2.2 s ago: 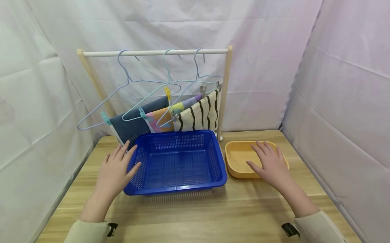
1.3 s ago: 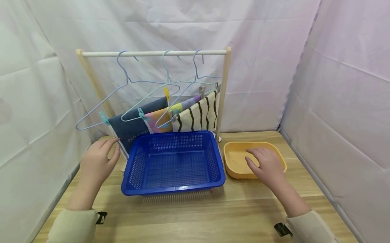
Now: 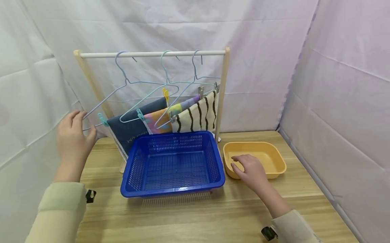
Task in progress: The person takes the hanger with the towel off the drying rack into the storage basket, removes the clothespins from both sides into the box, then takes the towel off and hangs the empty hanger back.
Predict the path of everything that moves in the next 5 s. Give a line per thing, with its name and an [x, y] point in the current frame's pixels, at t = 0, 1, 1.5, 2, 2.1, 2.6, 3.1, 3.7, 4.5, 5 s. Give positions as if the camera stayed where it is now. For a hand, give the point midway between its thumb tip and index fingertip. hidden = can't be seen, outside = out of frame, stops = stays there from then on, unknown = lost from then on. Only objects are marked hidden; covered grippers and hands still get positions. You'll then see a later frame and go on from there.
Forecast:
blue wire hanger: [127, 82] [128, 83] [126, 82] [119, 76] [116, 74] [102, 74] [90, 77] [83, 82] [82, 80] [99, 83]
dark blue towel: [129, 127] [132, 127] [131, 127] [130, 124] [129, 122] [125, 123] [123, 126] [121, 129] [123, 133] [128, 139]
yellow clothespin: [166, 94] [163, 92] [162, 93] [158, 86] [157, 84] [151, 82] [148, 81] [149, 86] [160, 88] [175, 98]
teal clothespin: [103, 119] [107, 124] [106, 125] [101, 121] [99, 121] [87, 125] [79, 133] [74, 142] [68, 146] [73, 150]
left hand: [85, 118] [93, 121] [91, 121] [85, 118] [83, 117] [70, 122] [59, 132] [52, 141] [41, 145] [45, 146]
right hand: [232, 163] [229, 163] [228, 159] [224, 154] [224, 153] [225, 152] [226, 154] [226, 155] [226, 148] [225, 143]

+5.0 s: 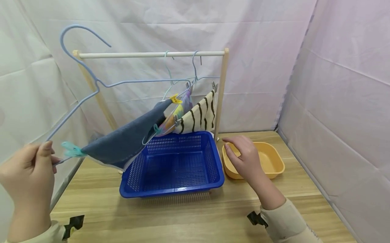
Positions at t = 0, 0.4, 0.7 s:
blue wire hanger: [99, 84] [109, 88] [117, 93]
dark blue towel: [128, 140] [132, 143] [133, 149]
yellow clothespin: [175, 99] [182, 107] [188, 115]
teal clothespin: [73, 151] [75, 154] [77, 158]

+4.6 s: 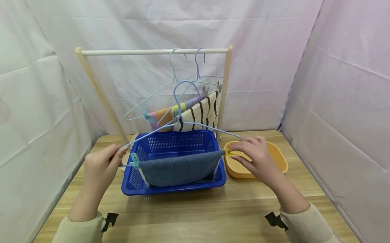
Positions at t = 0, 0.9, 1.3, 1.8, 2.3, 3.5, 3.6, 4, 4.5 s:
blue wire hanger: [180, 119] [178, 118] [179, 119] [171, 110] [176, 113] [177, 113] stops
dark blue towel: [180, 169] [180, 168] [178, 167] [177, 161] [180, 162] [181, 162] stops
yellow clothespin: hidden hidden hidden [235, 149] [237, 152] [237, 161] [237, 161] [237, 164] [229, 165]
teal clothespin: [135, 161] [133, 161] [133, 161] [132, 156] [138, 157] [142, 158] stops
right hand: [231, 154] [237, 154] [244, 150] [248, 150] [245, 152] [241, 160] [241, 161] [240, 163] [241, 160]

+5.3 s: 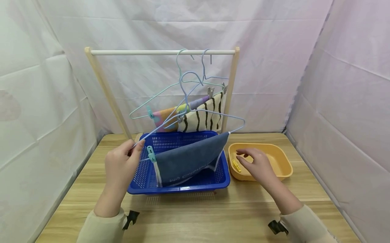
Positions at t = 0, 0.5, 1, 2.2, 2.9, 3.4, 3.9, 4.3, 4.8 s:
blue wire hanger: [188, 109] [194, 106] [206, 110] [221, 121] [226, 123] [226, 124] stops
dark blue towel: [190, 160] [195, 159] [197, 162] [198, 170] [226, 161] stops
teal clothespin: [151, 154] [156, 151] [165, 153] [179, 162] [182, 163] [181, 163] [181, 163] [184, 164] [184, 164]
left hand: [136, 151] [142, 148] [152, 149] [169, 156] [172, 157] [172, 157] stops
right hand: [237, 155] [228, 155] [219, 156] [190, 162] [182, 163] [181, 164] [182, 164] [185, 163] [187, 163]

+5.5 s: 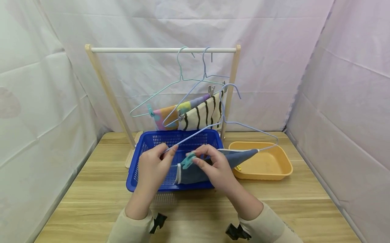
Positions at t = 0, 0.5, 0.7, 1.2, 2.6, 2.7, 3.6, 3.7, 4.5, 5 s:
blue wire hanger: [223, 120] [214, 115] [210, 114] [204, 113] [188, 110] [187, 110] [185, 109] [187, 111] [189, 117] [185, 113]
dark blue towel: [200, 171] [197, 169] [197, 168] [199, 165] [193, 162] [192, 162] [190, 162] [191, 163] [193, 168] [191, 165]
teal clothespin: [188, 161] [199, 157] [205, 157] [217, 153] [246, 154] [247, 154] [252, 161] [253, 161] [252, 165] [248, 169]
left hand: [171, 155] [161, 153] [158, 154] [156, 156] [140, 158] [140, 159] [135, 159] stops
right hand: [193, 158] [203, 156] [210, 155] [222, 151] [249, 151] [250, 151] [253, 158] stops

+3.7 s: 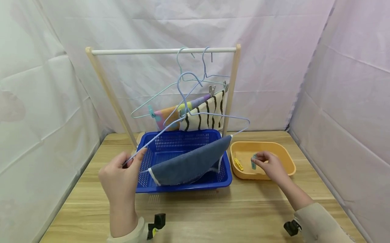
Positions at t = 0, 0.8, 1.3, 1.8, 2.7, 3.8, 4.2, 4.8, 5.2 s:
blue wire hanger: [187, 112] [189, 117] [185, 113] [188, 111] [189, 107] [197, 107] [201, 109] [209, 110] [210, 111]
teal clothespin: [254, 161] [253, 165] [250, 169] stops
left hand: [136, 161] [137, 164] [134, 163] [135, 158] [133, 153] [140, 154] [144, 155] [149, 156] [151, 157]
right hand: [255, 159] [256, 161] [258, 158] [257, 155] [245, 155] [221, 155] [214, 155] [207, 153] [208, 153]

